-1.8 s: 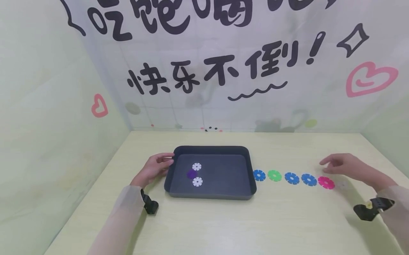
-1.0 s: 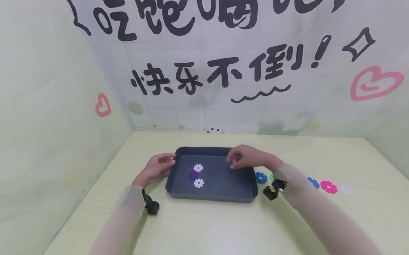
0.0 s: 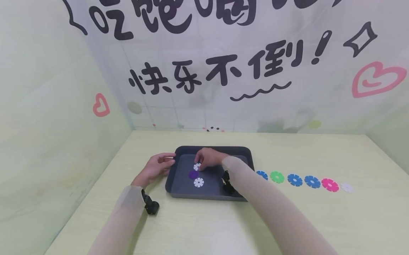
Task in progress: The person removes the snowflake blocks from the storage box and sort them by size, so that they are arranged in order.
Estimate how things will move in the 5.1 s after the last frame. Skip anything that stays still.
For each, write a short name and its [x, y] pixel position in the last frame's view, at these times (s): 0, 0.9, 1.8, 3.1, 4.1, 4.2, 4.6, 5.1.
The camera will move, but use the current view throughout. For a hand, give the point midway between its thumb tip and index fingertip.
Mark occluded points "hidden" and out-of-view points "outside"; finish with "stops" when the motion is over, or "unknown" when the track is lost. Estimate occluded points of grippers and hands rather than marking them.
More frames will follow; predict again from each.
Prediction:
white snowflake block: [197, 167] [213, 160] [278, 160] [364, 187] stops
right hand: [198, 168] [214, 159] [281, 160] [369, 186] [347, 177] [329, 172] [285, 169] [229, 173]

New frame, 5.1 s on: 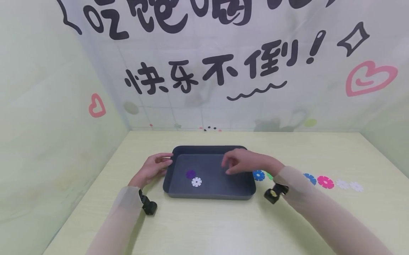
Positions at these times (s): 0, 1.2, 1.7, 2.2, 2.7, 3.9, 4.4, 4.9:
purple snowflake block: [190, 174] [190, 175] [191, 173] [210, 163] [274, 157] [372, 186] stops
right hand: [226, 172] [192, 176] [192, 174] [212, 163] [278, 158] [378, 187] unknown

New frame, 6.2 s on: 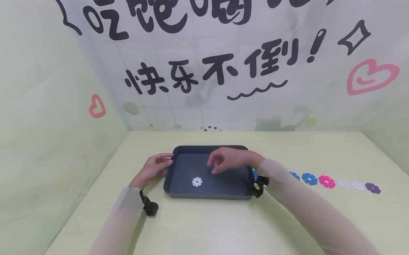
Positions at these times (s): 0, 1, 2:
right hand: [213, 171] [198, 182] unknown

